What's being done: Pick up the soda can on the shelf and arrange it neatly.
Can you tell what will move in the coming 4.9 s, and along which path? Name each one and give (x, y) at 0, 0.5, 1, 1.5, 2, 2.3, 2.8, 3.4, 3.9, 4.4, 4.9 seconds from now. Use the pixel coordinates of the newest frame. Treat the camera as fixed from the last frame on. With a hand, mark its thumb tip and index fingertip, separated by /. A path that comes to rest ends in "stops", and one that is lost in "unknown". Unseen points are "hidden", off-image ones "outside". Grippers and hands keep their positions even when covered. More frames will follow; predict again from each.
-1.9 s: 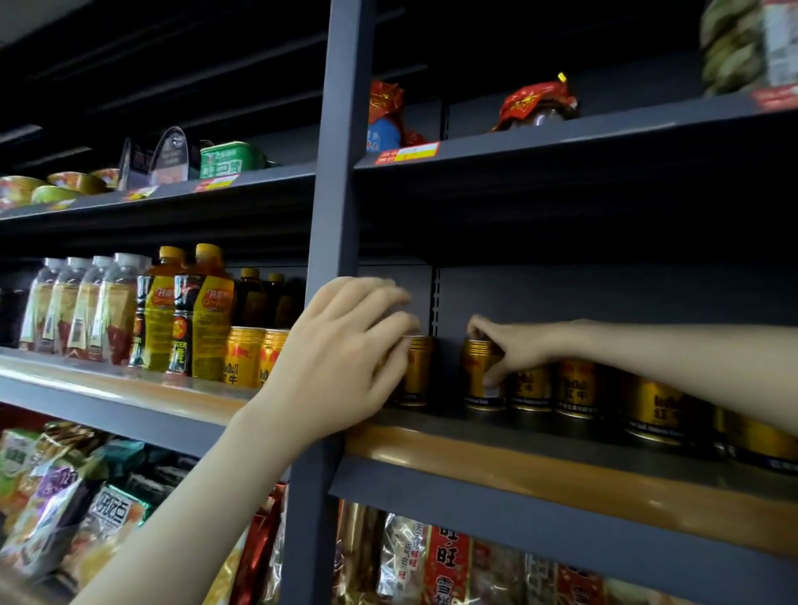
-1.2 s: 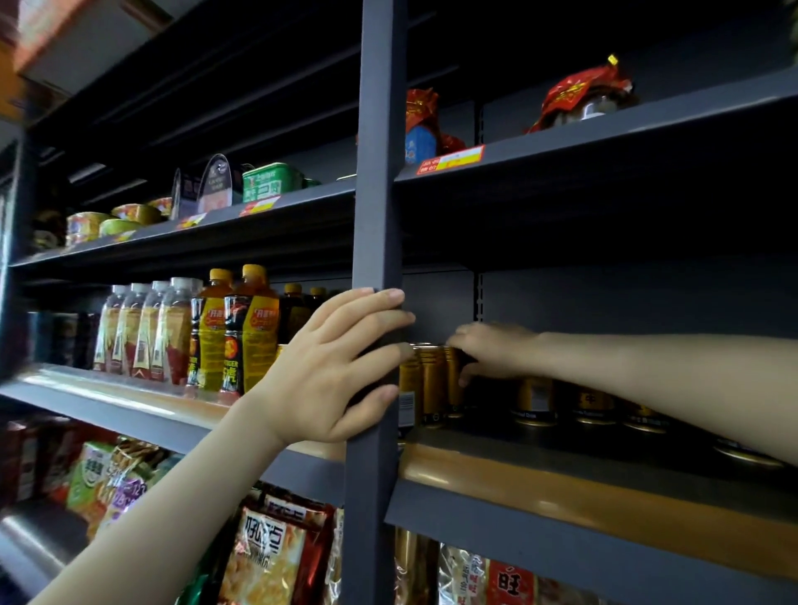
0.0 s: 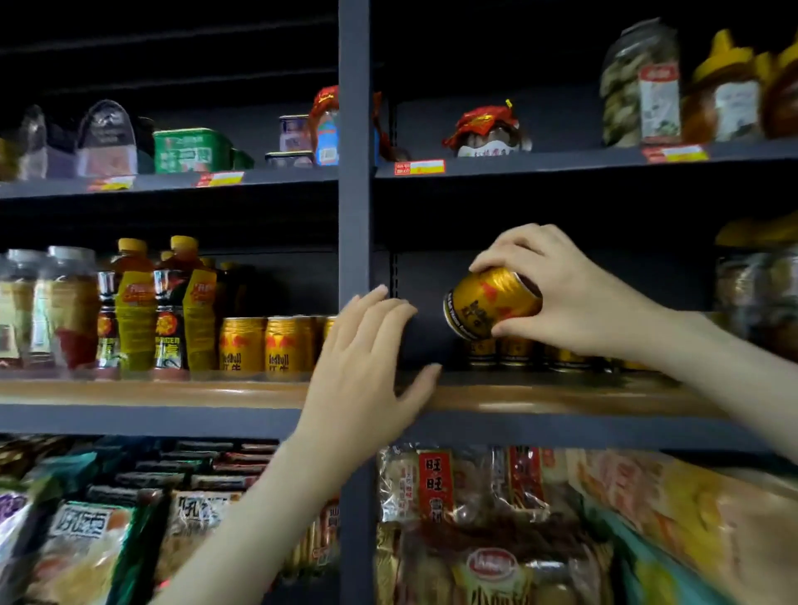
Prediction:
gold Red Bull can: (491, 303) outside outside outside outside outside outside (466, 297) (439, 341) (430, 343) (421, 338)
left hand: (432, 359)/(410, 309) outside outside outside outside outside outside (390, 317)/(390, 302) (388, 318)/(392, 313) (394, 334)/(383, 324) (384, 325)/(382, 320)
right hand: (490, 333)/(470, 267) outside outside outside outside outside outside/(412, 569) (443, 301)/(446, 274) (411, 347)/(403, 315) (424, 332)/(402, 318) (422, 331)/(408, 307)

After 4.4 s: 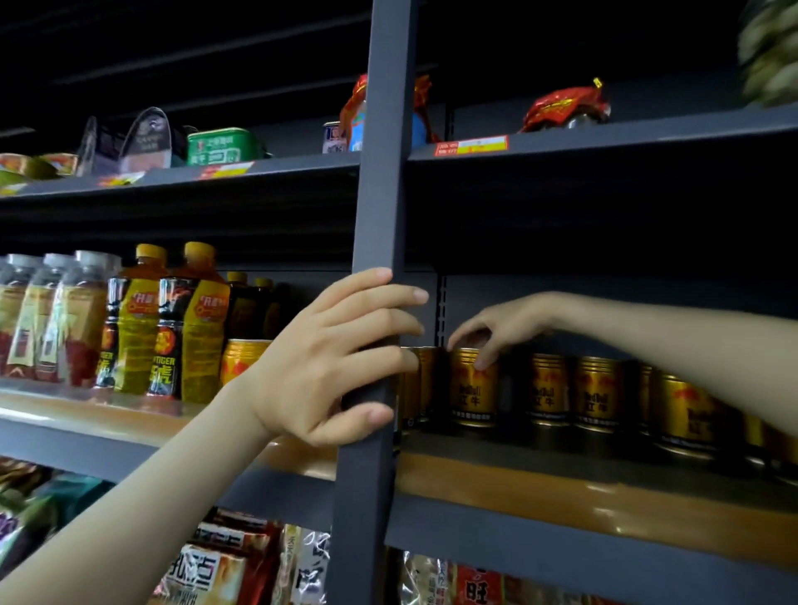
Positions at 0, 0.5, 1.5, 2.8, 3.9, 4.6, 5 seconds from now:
gold Red Bull can: (549, 389) (549, 389) (535, 380) hidden hidden hidden hidden
left hand: (418, 374)/(409, 355) (405, 359)/(409, 350) (403, 359)/(411, 354) unknown
right hand: (469, 367)/(442, 348) (467, 364)/(451, 334) (528, 379)/(526, 333) unknown

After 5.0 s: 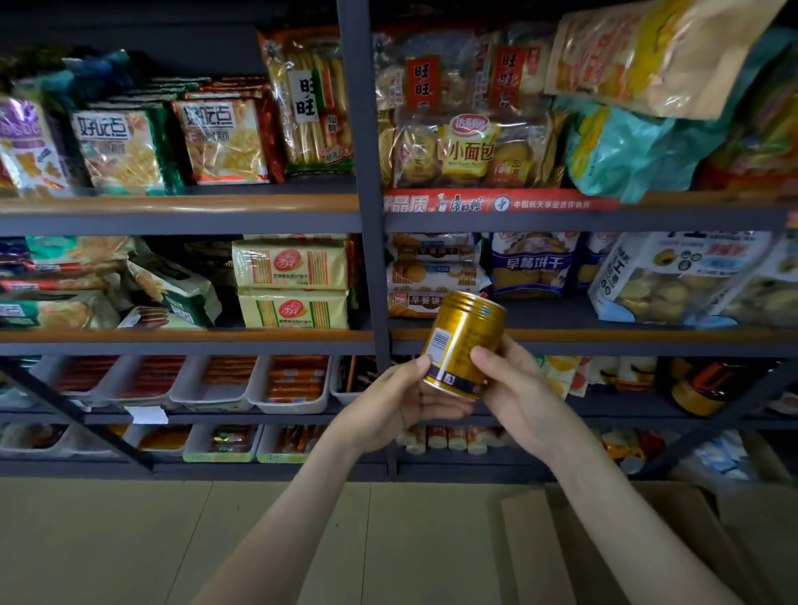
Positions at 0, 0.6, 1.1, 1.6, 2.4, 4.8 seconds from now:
gold Red Bull can: (463, 344) (549, 233) (509, 224) (419, 164) outside outside
left hand: (451, 359)/(470, 370) (548, 275)/(513, 227) (525, 268)/(478, 201) (432, 212)/(394, 152) outside outside
right hand: (467, 351)/(455, 324) (553, 218)/(530, 212) (549, 193)/(493, 201) (449, 146)/(439, 128) outside outside

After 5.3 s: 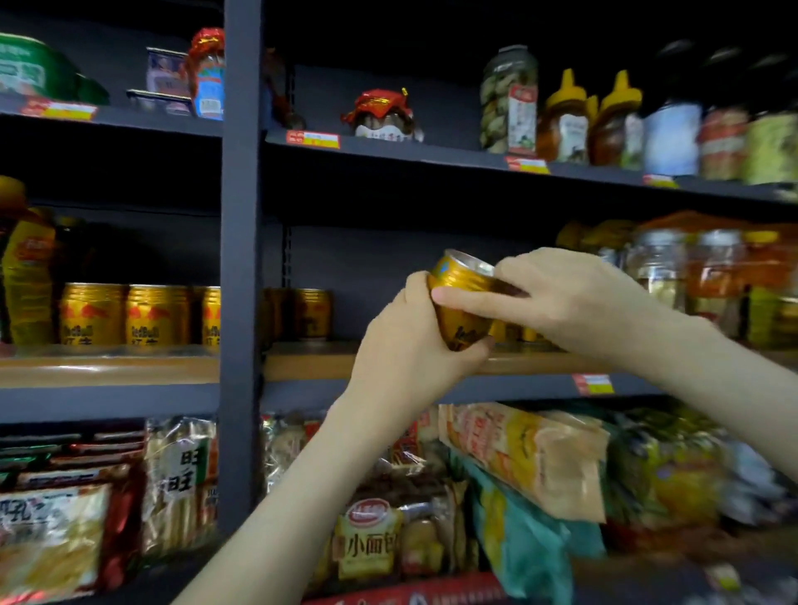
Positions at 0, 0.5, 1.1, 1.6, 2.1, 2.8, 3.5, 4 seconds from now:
gold Red Bull can: (463, 298) outside outside outside outside outside (493, 464) (326, 302)
left hand: (494, 332)/(446, 274) outside unknown
right hand: (504, 285)/(445, 269) outside outside outside outside unknown

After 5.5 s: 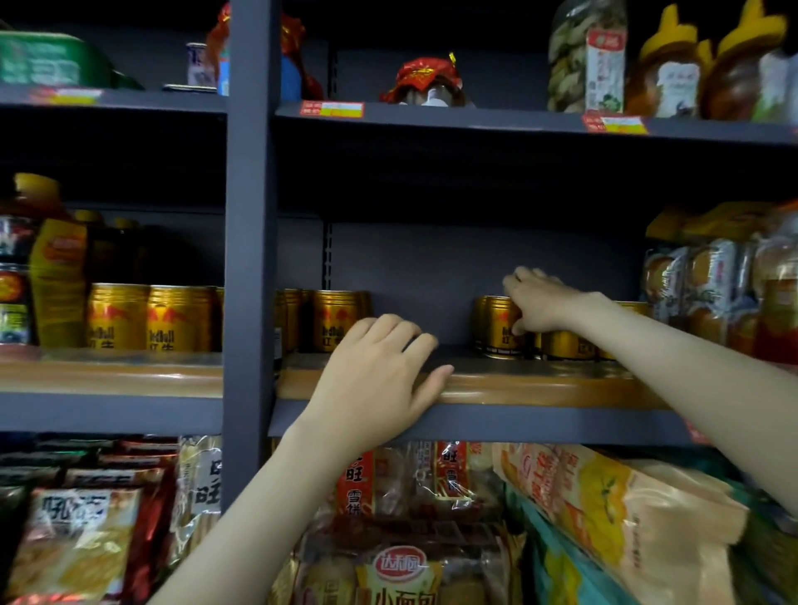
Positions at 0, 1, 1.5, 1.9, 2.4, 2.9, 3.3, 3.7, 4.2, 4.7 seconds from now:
gold Red Bull can: (503, 327) (575, 397) hidden hidden hidden hidden hidden (358, 431) (342, 313) (333, 321)
left hand: (443, 360)/(422, 349) (596, 455)/(522, 324) unknown
right hand: (510, 330)/(503, 289) (527, 478)/(534, 309) unknown

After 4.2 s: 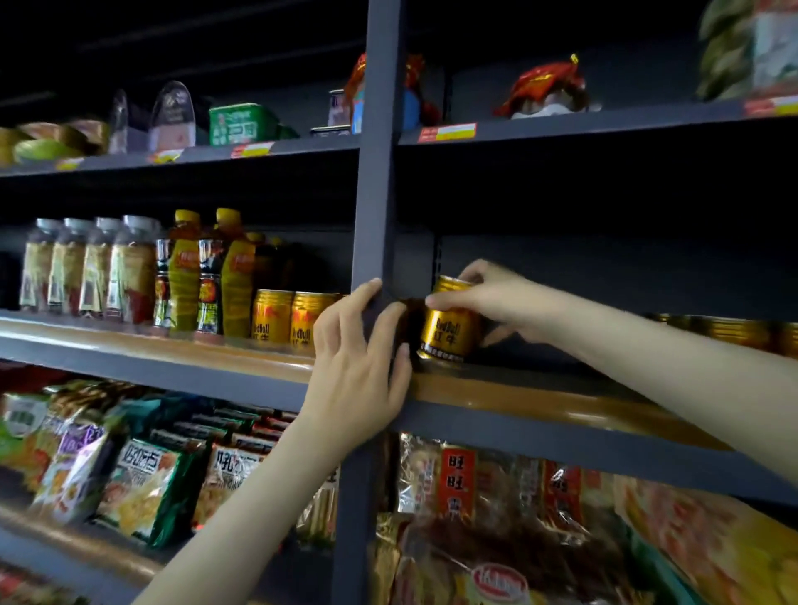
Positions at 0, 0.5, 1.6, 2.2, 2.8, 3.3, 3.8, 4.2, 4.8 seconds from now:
gold Red Bull can: (450, 319) (446, 328) (427, 331) stops
gold Red Bull can: (733, 333) hidden (697, 349) (711, 324) hidden hidden hidden hidden hidden
left hand: (403, 340)/(395, 305) (413, 319)/(416, 293) (531, 350)/(497, 337) (731, 430)/(645, 295) unknown
right hand: (426, 301)/(451, 282) (436, 319)/(423, 293) (676, 358)/(692, 317) (686, 388)/(723, 210) unknown

